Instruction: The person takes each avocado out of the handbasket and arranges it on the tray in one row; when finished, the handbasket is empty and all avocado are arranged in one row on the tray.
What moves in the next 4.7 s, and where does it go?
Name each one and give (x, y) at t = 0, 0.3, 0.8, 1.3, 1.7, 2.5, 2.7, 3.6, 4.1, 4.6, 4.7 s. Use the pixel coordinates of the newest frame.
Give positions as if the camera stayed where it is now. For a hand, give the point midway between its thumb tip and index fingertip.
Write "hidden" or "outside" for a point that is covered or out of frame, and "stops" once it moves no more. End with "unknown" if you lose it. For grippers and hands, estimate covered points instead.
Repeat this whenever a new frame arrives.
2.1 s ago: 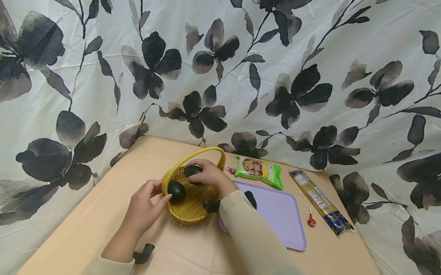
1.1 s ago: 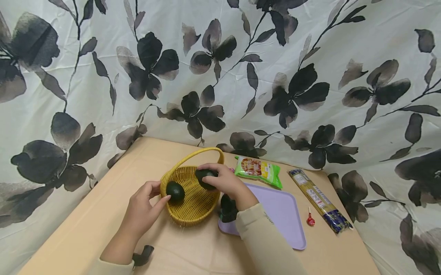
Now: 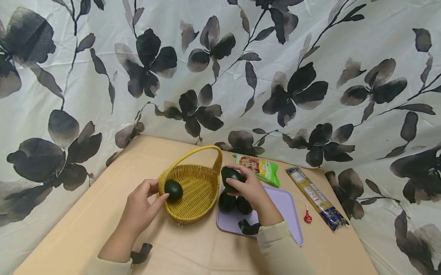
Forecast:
dark green avocado: (233, 178) (238, 180) (249, 182) (255, 184) (261, 185) (265, 189) (267, 190) (270, 196) (268, 199) stops
right hand: (225, 173) (234, 175) (245, 175) (251, 179) (255, 180) (260, 183) (258, 187) (262, 192) (263, 192) (261, 196) (262, 196)

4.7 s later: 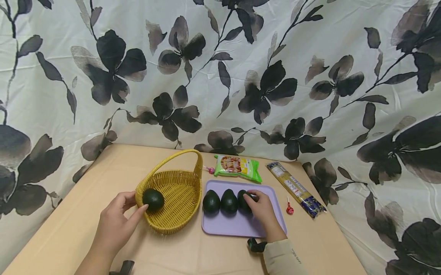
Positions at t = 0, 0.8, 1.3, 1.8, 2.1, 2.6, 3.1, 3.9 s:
dark green avocado: (246, 202) (246, 202) (246, 203) (246, 203) (257, 202) stops
right hand: (244, 195) (245, 195) (248, 193) (243, 187) (238, 184) (222, 183) (204, 182) (183, 182)

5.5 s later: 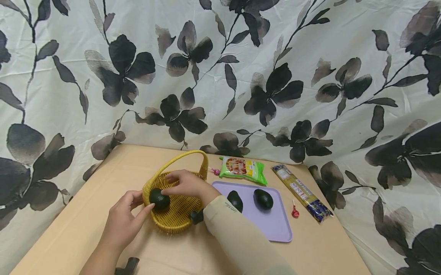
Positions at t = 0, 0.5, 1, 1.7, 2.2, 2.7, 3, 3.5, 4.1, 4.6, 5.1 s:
dark green avocado: (159, 199) (159, 199) (160, 201) (160, 200) (161, 197) (164, 194) (166, 193) (174, 190) (192, 191) (209, 186) (226, 184)
right hand: (160, 187) (152, 189) (149, 193) (150, 197) (152, 196) (155, 190) (158, 190) (166, 187) (183, 189) (199, 187) (218, 179)

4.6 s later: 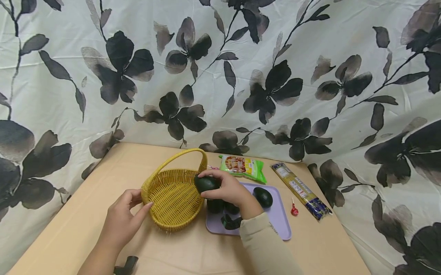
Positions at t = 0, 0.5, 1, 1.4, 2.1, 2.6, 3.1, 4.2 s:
dark green avocado: (263, 197) (263, 197) (263, 197) (263, 197) (263, 197) (255, 201) (252, 203) (251, 206)
dark green avocado: (207, 185) (225, 182) (248, 179) (259, 177) (271, 183) (269, 190) (261, 195) (267, 207)
right hand: (198, 186) (217, 178) (242, 172) (252, 175) (264, 178) (262, 187) (261, 193) (266, 200)

